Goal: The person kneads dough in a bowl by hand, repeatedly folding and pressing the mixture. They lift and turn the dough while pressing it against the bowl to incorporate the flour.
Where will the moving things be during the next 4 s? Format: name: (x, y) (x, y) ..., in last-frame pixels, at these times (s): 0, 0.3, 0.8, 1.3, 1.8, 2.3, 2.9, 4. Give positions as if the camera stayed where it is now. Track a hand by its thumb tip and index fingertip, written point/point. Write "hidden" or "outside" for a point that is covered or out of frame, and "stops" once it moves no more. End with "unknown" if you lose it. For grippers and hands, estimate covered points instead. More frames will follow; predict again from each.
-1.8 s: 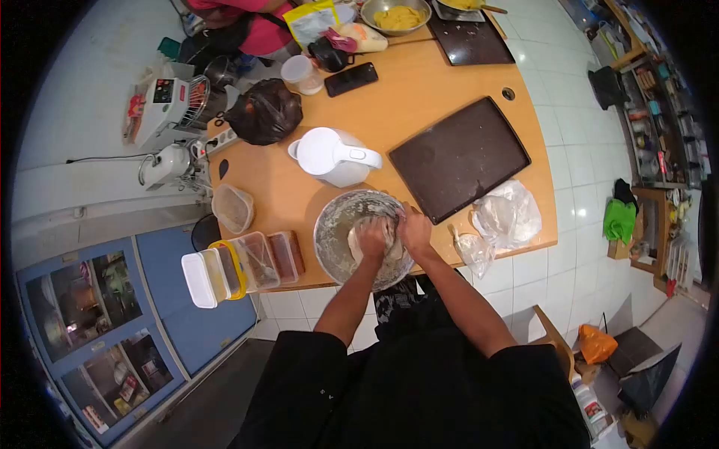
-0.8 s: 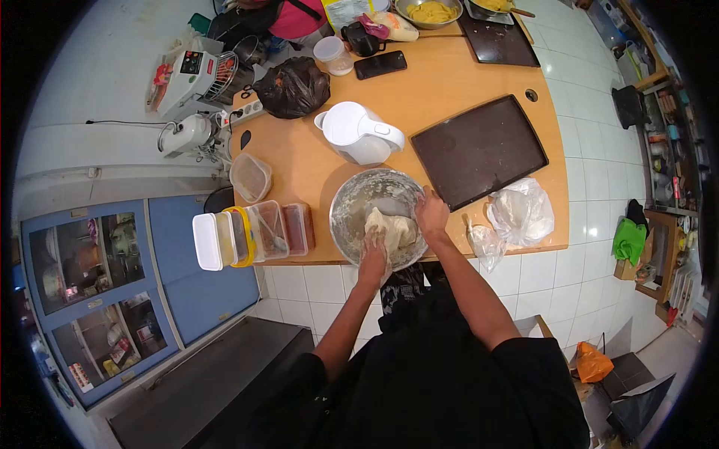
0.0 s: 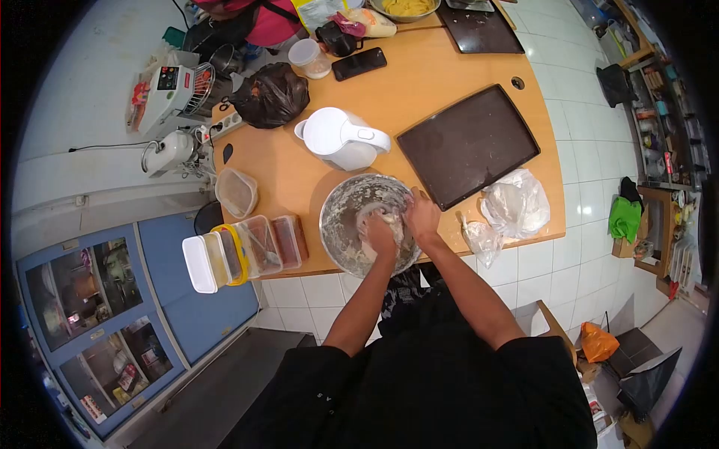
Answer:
lump of pale dough: (381, 233) (386, 220) (384, 238) (389, 241) (381, 234) (391, 225) (400, 232) (379, 227)
left hand: (384, 215)/(375, 213) (380, 204)/(368, 199) (399, 256)/(392, 234) (391, 251)/(390, 240) (400, 222)/(395, 215) (366, 204)/(379, 207) (403, 243)/(408, 228) (386, 215)/(379, 209)
right hand: (409, 198)/(413, 196) (412, 200)/(415, 197) (411, 197)/(415, 193) (404, 198)/(409, 194) (406, 196)/(413, 194) (415, 202)/(415, 198) (412, 186)/(415, 185) (396, 179)/(397, 175)

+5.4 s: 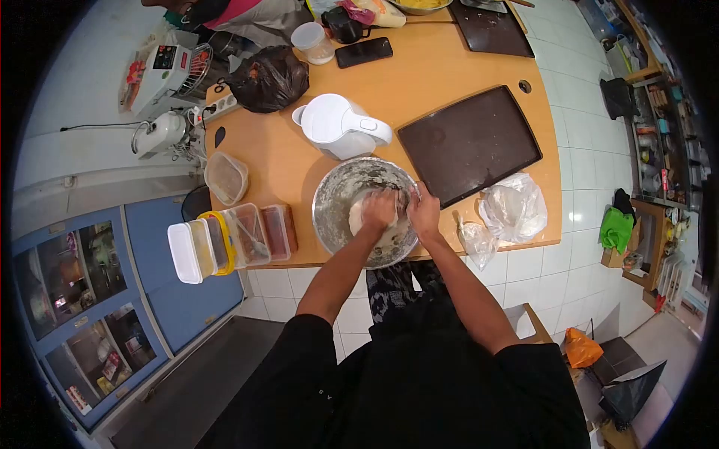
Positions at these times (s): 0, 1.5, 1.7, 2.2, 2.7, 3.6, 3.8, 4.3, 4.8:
lump of pale dough: (372, 216) (368, 224) (367, 214) (375, 234) (378, 238) (384, 222) (389, 223) (378, 230) (377, 225)
left hand: (396, 199)/(394, 197) (389, 214)/(386, 206) (384, 195)/(380, 198) (395, 235)/(399, 224) (373, 242)/(369, 228) (396, 213)/(393, 206) (401, 227)/(403, 215) (368, 235)/(360, 225) (403, 214)/(402, 213)
right hand: (413, 190)/(414, 190) (407, 190)/(408, 184) (408, 190)/(407, 182) (402, 185)/(402, 178) (396, 184)/(398, 180) (412, 194)/(410, 190) (410, 190)/(409, 184) (409, 183)/(410, 181) (419, 196)/(419, 191)

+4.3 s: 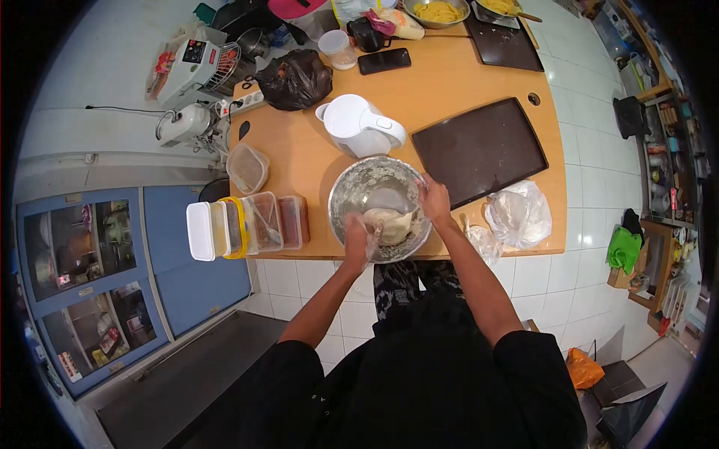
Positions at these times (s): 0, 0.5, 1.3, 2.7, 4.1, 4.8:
left hand: (377, 230)/(371, 220) (413, 214)/(412, 214) (368, 219)/(363, 207) (388, 244)/(388, 228) (381, 212)/(383, 207) (385, 248)/(390, 216)
right hand: (419, 181)/(420, 180) (428, 194)/(428, 191) (420, 184)/(423, 182) (412, 193)/(414, 190) (411, 192)/(413, 189) (416, 195)/(419, 195)

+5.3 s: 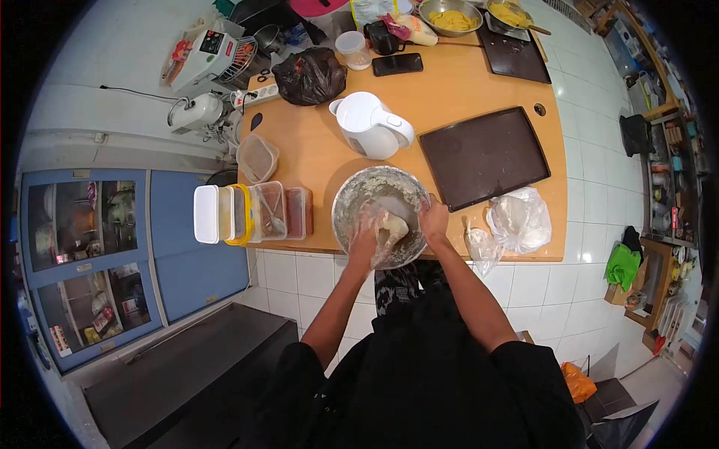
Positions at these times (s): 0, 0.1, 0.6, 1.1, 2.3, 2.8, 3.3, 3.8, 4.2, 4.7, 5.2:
left hand: (394, 239)/(382, 212) (392, 240)/(383, 217) (394, 226)/(387, 213) (382, 199)/(380, 199) (392, 223)/(386, 211) (406, 218)/(402, 203) (380, 184)/(382, 188) (393, 239)/(396, 222) (409, 215)/(409, 200) (403, 210)/(397, 194) (393, 229)/(390, 213)

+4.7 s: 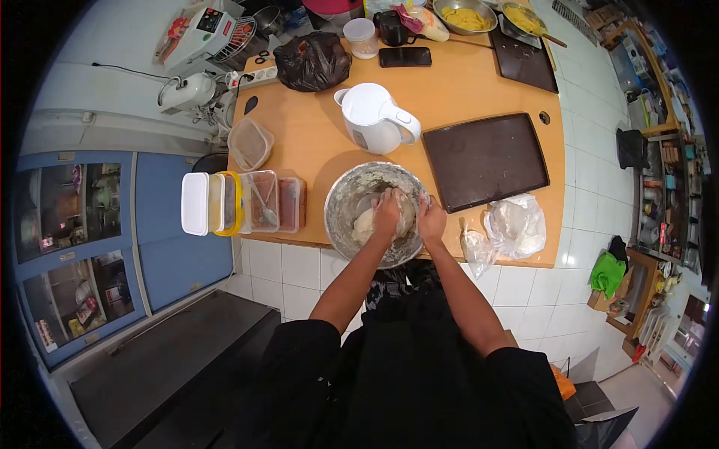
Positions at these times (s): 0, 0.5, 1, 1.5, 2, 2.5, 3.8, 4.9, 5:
metal mixing bowl: (375, 214) (376, 216) (376, 213) (373, 220) (373, 219) (374, 218) (393, 201) (384, 208) (379, 209)
lump of pale dough: (380, 220) (393, 224) (382, 221) (387, 228) (378, 225) (381, 223) (401, 221) (385, 233) (379, 236)
left hand: (401, 208)/(396, 191) (391, 228)/(389, 212) (412, 204)/(408, 198) (376, 218)/(374, 212) (397, 216)/(392, 204) (396, 214)/(385, 197) (414, 227)/(422, 217) (388, 243)/(396, 233) (385, 237)/(387, 228)
right hand: (422, 196)/(425, 201) (419, 192)/(424, 200) (423, 191)/(426, 200) (415, 194)/(423, 202) (416, 197)/(422, 203) (419, 197)/(425, 204) (445, 216)/(441, 211) (434, 217)/(433, 211) (430, 216)/(429, 210)

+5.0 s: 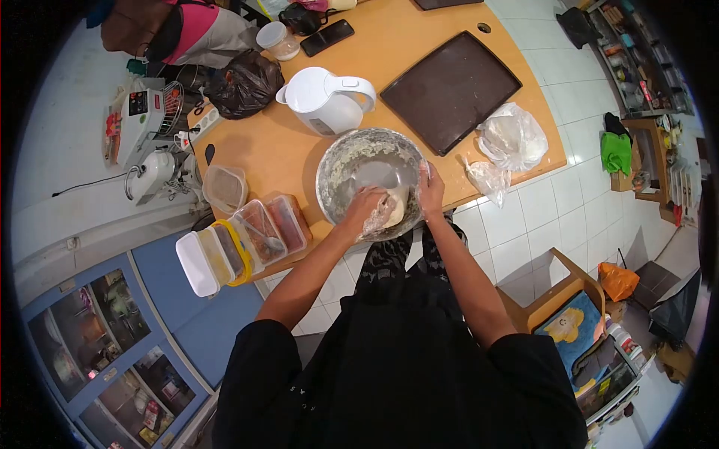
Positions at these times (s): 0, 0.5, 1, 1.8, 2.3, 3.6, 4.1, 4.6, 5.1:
lump of pale dough: (385, 209) (375, 190) (382, 185) (379, 205) (375, 193) (371, 213) (374, 196) (376, 198) (349, 208)
left hand: (391, 207)/(389, 198) (398, 178)/(393, 169) (392, 154)/(389, 156) (394, 197)/(380, 182) (401, 181)/(396, 177) (395, 213)/(394, 197) (389, 166)/(382, 170) (378, 187)/(381, 185) (354, 209)/(340, 192)
right hand: (424, 165)/(421, 161) (421, 169)/(419, 165) (420, 165)/(420, 165) (418, 167)/(420, 167) (421, 171)/(422, 175) (414, 173)/(417, 171) stops

